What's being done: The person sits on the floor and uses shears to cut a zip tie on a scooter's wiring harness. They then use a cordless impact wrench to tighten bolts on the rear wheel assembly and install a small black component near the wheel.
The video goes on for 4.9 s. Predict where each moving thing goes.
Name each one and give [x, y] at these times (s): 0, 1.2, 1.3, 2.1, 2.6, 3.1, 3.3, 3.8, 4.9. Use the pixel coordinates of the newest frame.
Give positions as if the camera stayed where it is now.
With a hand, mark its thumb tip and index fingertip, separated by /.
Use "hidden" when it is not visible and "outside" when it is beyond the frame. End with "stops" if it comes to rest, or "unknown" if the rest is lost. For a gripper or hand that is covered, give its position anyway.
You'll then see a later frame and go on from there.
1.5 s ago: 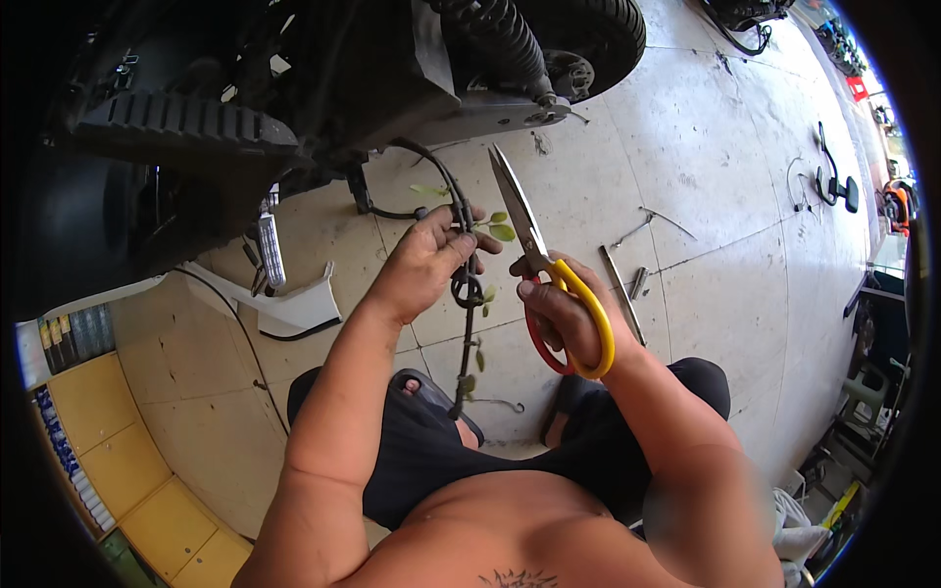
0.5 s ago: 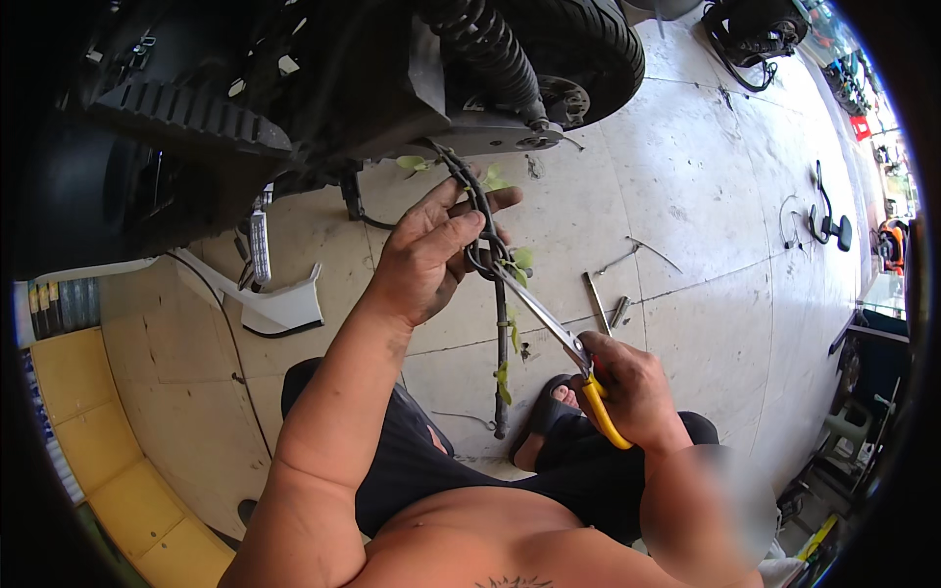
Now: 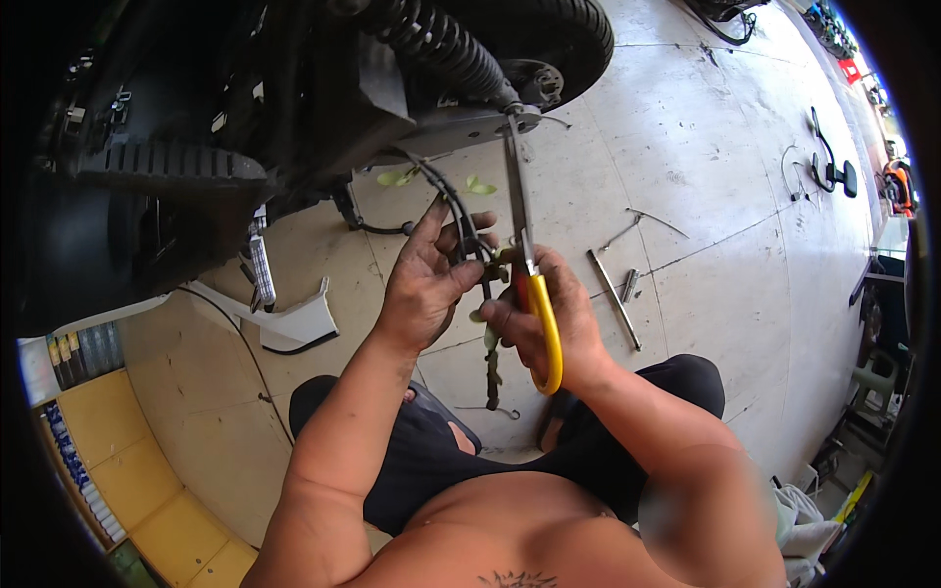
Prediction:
shears with yellow and red handles: [528, 268] [527, 264] [544, 257] [518, 254] [512, 257] [528, 233] [523, 235] [541, 216] [492, 334]
long black hose with end fitting: [482, 272] [460, 268] [461, 261] [495, 275] [489, 278] [486, 259] [485, 260] [485, 260] [494, 259]
thin black cable with metal end piece: [473, 250] [458, 209] [459, 210] [477, 247] [478, 242] [478, 227] [483, 225] [474, 221] [487, 227]
left hand: [478, 265]/[455, 194] [456, 276]/[471, 232] [455, 282]/[471, 236] [464, 267]/[460, 245] [464, 257]/[464, 245] [459, 251]/[446, 238] [459, 250]/[447, 230] [444, 243]/[440, 224] [460, 251]/[459, 231]
right hand: [484, 313]/[504, 264] [503, 294]/[520, 247] [518, 284]/[535, 238] [497, 298]/[506, 249] [493, 294]/[506, 250] [488, 260]/[531, 202] [492, 259]/[543, 195] [533, 203]/[535, 193] [504, 247]/[507, 224]

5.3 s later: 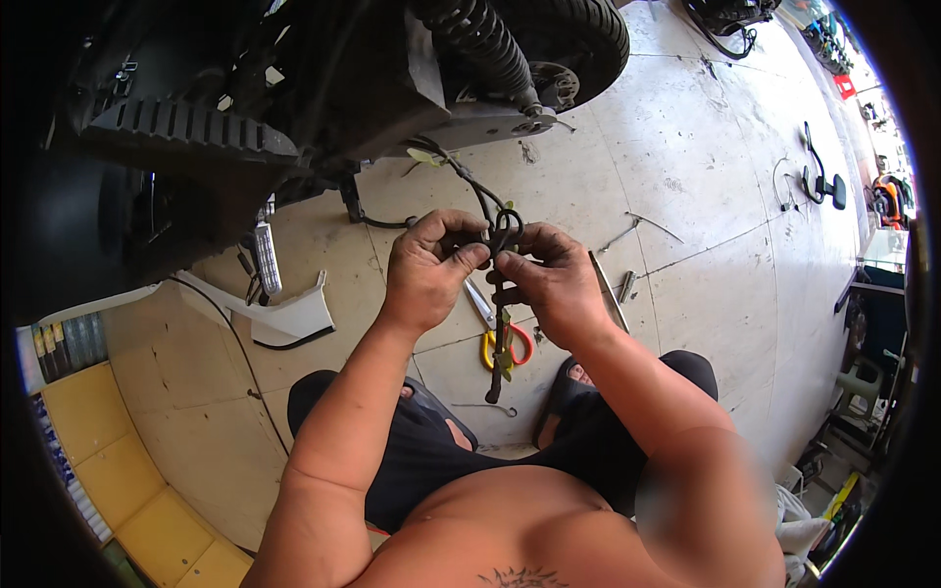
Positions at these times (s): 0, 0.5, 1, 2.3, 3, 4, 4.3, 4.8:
long black hose with end fitting: [497, 262] [487, 270] [467, 271] [494, 251] [487, 255] [475, 262] [483, 256] [470, 249]
thin black cable with metal end piece: [506, 225] [493, 233] [470, 241] [495, 246] [488, 242] [482, 240] [488, 226] [484, 230]
left hand: [485, 249]/[479, 227] [485, 265]/[474, 235] [458, 260]/[457, 237] [488, 273]/[481, 268] [474, 249]/[469, 247] [457, 246]/[461, 237] [460, 242]/[463, 225] [472, 265]/[471, 229]
right hand: [501, 254]/[501, 245] [490, 258]/[495, 247] [478, 260]/[483, 253] [500, 262]/[504, 270] [492, 251]/[503, 258] [483, 241]/[483, 249] [494, 217]/[491, 224] [489, 240]/[494, 232]

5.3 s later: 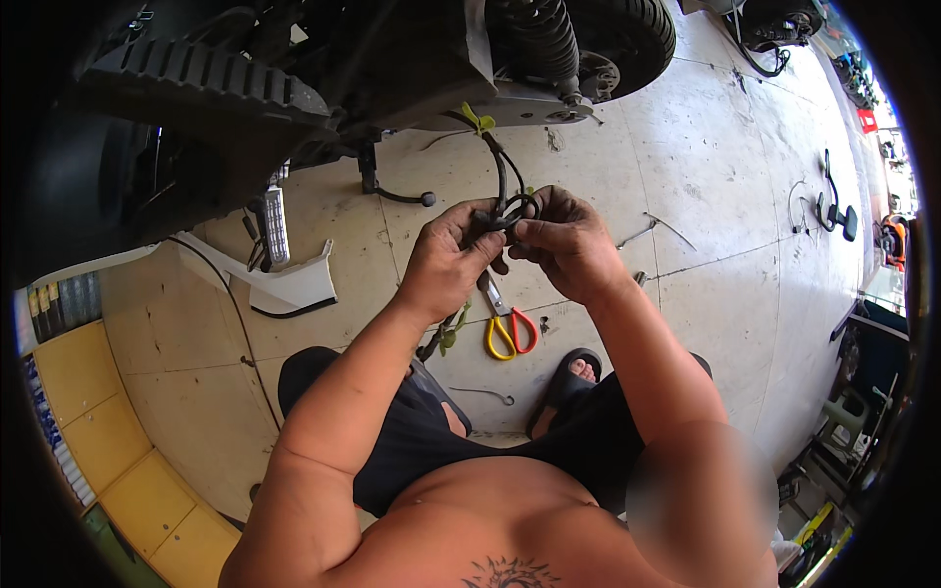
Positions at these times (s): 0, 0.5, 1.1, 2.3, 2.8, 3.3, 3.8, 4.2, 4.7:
long black hose with end fitting: [493, 223] [482, 221] [478, 221] [476, 232] [478, 227] [483, 239] [492, 250] [501, 258] [501, 258]
thin black cable with metal end piece: [516, 209] [500, 212] [503, 207] [490, 220] [507, 211] [507, 215] [503, 207] [507, 230] [500, 231]
left hand: [506, 237]/[505, 208] [481, 226]/[469, 198] [473, 220]/[463, 199] [472, 230]/[476, 227] [481, 228]/[475, 223] [500, 236]/[497, 212] [507, 252]/[500, 209] [513, 261]/[479, 239] [513, 256]/[492, 247]
right hand: [520, 224]/[528, 211] [496, 234]/[506, 233] [505, 216]/[514, 191] [497, 223]/[496, 212] [520, 224]/[518, 218] [514, 230]/[511, 203] [504, 220]/[505, 218] [524, 235]/[509, 197] [482, 283]/[478, 256]

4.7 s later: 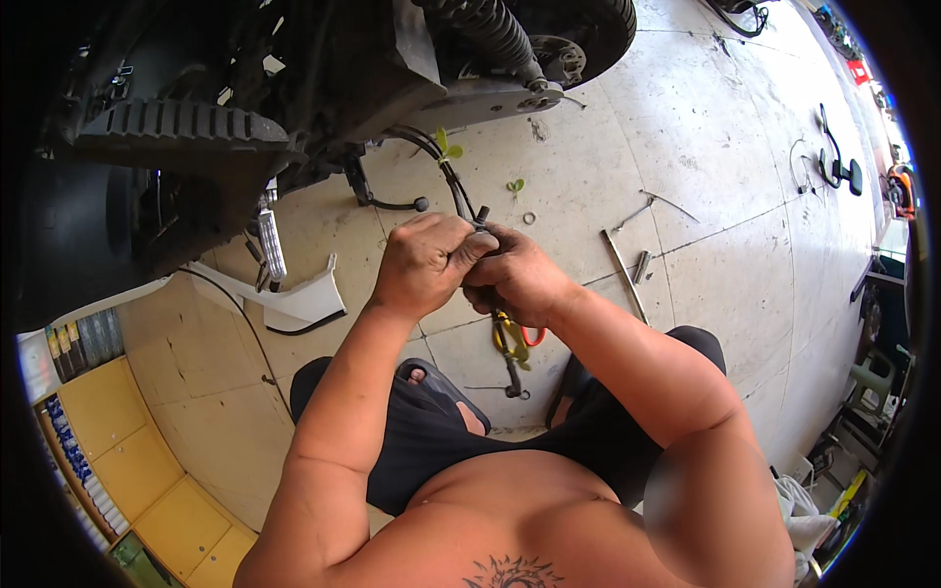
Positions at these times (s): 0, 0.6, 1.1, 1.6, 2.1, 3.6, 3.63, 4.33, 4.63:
long black hose with end fitting: [482, 250] [516, 240] [514, 241] [507, 239] [494, 230] [484, 231] [483, 231] [465, 226] [479, 248]
thin black cable with metal end piece: [478, 223] [484, 221] [477, 225] [493, 221] [483, 231] [536, 198] [535, 198] [558, 139] [609, 80]
left hand: [492, 247]/[472, 240] [475, 219]/[478, 206] [476, 221]/[474, 216] [473, 236]/[468, 224] [471, 232]/[481, 200] [459, 179]/[472, 168] [459, 178]/[472, 169] [462, 201]/[464, 191] [481, 202]/[489, 205]
right hand: [466, 276]/[460, 251] [509, 230]/[491, 214] [513, 210]/[498, 203] [526, 195]/[515, 193] [506, 232]/[507, 204] [542, 189]/[516, 199] [539, 190]/[513, 200] [597, 132]/[579, 129] [696, 110]/[683, 101]

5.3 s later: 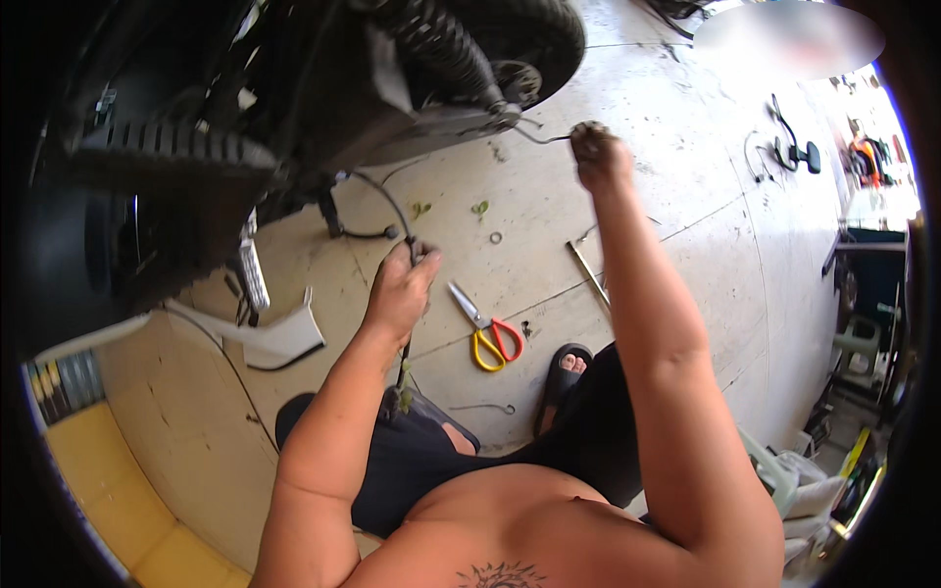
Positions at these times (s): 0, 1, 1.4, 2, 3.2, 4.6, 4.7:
long black hose with end fitting: [412, 272] [428, 268] [431, 258] [433, 257] [471, 217] stops
thin black cable with metal end piece: [537, 140] [434, 163] [434, 168] [445, 171] [444, 163] hidden hidden
left hand: [440, 256]/[437, 257] [436, 234]/[427, 222] [442, 225]/[430, 214] [443, 228]/[433, 216] [501, 126]/[496, 114] [498, 126]/[494, 119] [511, 132]/[501, 129]
right hand: [597, 125]/[596, 125] [503, 126]/[497, 127] [499, 122]/[498, 130] [503, 125]/[499, 135] [496, 121]/[502, 133] [449, 120]/[444, 130] [451, 126]/[450, 134]

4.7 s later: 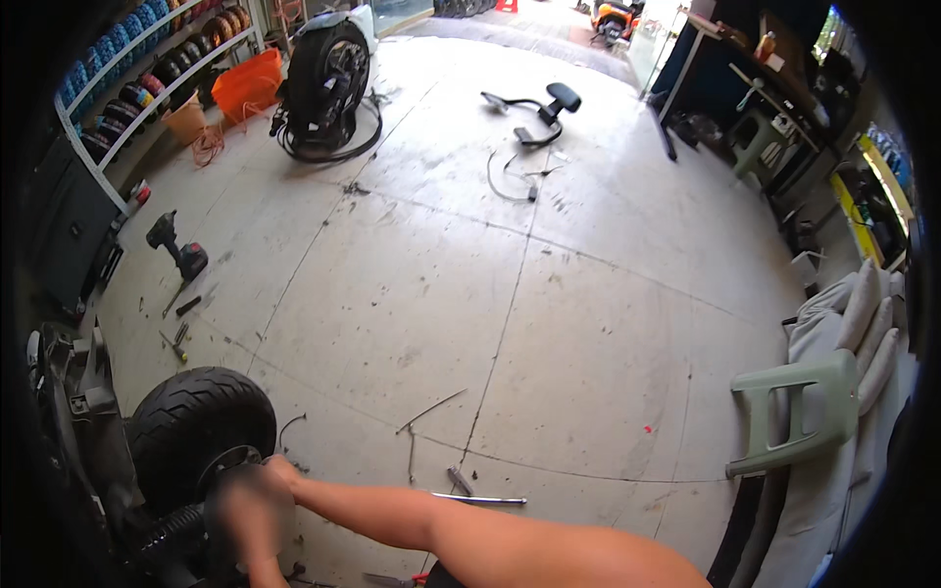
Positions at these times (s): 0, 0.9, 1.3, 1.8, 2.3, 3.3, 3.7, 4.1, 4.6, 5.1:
left hand: [267, 486]/[263, 484] [272, 469]/[267, 468] [271, 469]/[264, 456] [270, 495]/[255, 470] outside outside outside [148, 556]/[146, 551] unknown
right hand: [255, 476]/[262, 479] [268, 459]/[270, 459] [269, 444]/[274, 453] [276, 437]/[285, 438] [428, 477]/[434, 478] outside outside outside outside [290, 564]/[284, 554]

